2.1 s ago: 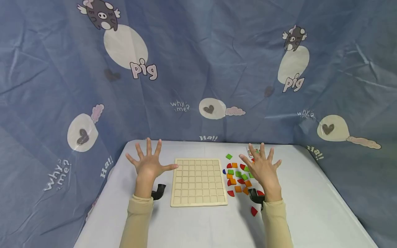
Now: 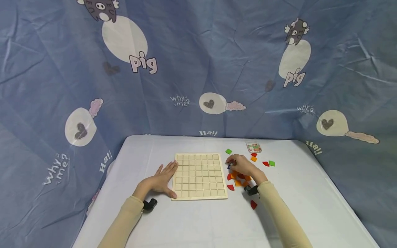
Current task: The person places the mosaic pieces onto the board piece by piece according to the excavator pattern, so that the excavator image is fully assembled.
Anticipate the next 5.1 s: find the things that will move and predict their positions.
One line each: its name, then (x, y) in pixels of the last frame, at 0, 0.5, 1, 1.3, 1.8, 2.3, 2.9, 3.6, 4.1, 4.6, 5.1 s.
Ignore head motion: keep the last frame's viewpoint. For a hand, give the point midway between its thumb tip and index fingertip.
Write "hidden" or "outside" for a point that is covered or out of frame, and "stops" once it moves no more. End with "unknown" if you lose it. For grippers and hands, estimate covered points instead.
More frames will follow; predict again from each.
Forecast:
blue quarter-circle tile: (229, 167) (230, 165) (229, 165) (229, 165) (220, 166) stops
right hand: (224, 166) (224, 168) (222, 167) (223, 167) (214, 168) (212, 168) (212, 168) (219, 163) (228, 159) (228, 156) (229, 161)

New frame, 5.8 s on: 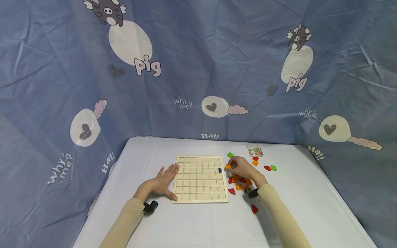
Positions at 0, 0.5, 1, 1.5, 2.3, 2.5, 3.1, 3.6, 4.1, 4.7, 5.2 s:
orange square tile: (228, 167) (220, 175) stops
green square tile: (248, 167) (248, 167) (248, 167) (248, 167) (248, 167) (247, 167) (249, 165) (224, 166) (212, 171) stops
right hand: (224, 168) (216, 176) (216, 177) (216, 176) (242, 167) (242, 168) (243, 166) (221, 167) (208, 172) (207, 171) (211, 164)

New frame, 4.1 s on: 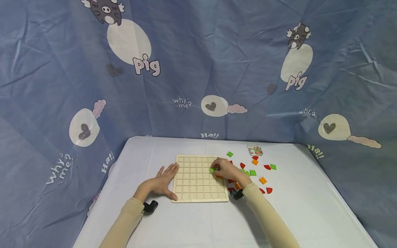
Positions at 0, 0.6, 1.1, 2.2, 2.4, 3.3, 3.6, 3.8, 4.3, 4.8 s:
green square tile: (230, 154) (230, 154) (230, 154) (230, 154) (230, 156) (214, 174) stops
right hand: (208, 171) (207, 170) (211, 163) (226, 156) (227, 157) (211, 174) (209, 176) (209, 176) (208, 176) (225, 174)

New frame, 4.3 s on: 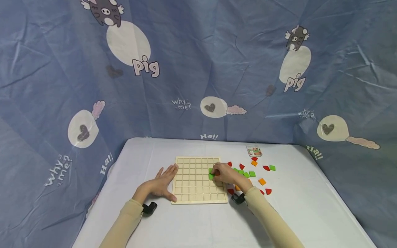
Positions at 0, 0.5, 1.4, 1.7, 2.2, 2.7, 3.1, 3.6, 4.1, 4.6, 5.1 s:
green square tile: (246, 175) (246, 175) (245, 175) (246, 175) (245, 174) (220, 175) (206, 177) stops
right hand: (208, 177) (224, 175) (241, 176) (241, 176) (239, 175) (216, 176) (203, 178) (201, 177) (202, 174) (206, 170) (207, 171)

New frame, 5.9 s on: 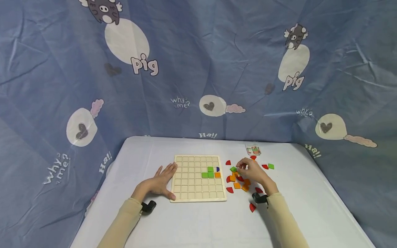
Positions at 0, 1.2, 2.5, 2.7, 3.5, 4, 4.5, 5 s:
green square tile: hidden (243, 170) (197, 175) stops
green square tile: (233, 169) (233, 169) (233, 169) (233, 169) (233, 168) (233, 168) (233, 167) (213, 167)
right hand: (232, 168) (237, 172) (193, 176) (194, 176) (207, 168) (228, 168) (228, 169) (210, 167)

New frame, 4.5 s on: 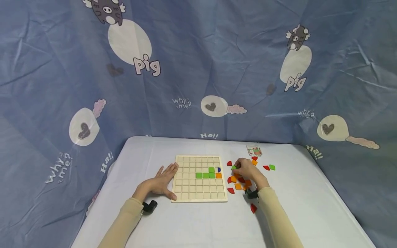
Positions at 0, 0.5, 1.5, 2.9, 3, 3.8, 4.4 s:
green square tile: (234, 167) (215, 167) (199, 170) stops
right hand: (229, 169) (211, 168) (195, 170) (195, 170) (195, 169) (225, 164) (224, 164)

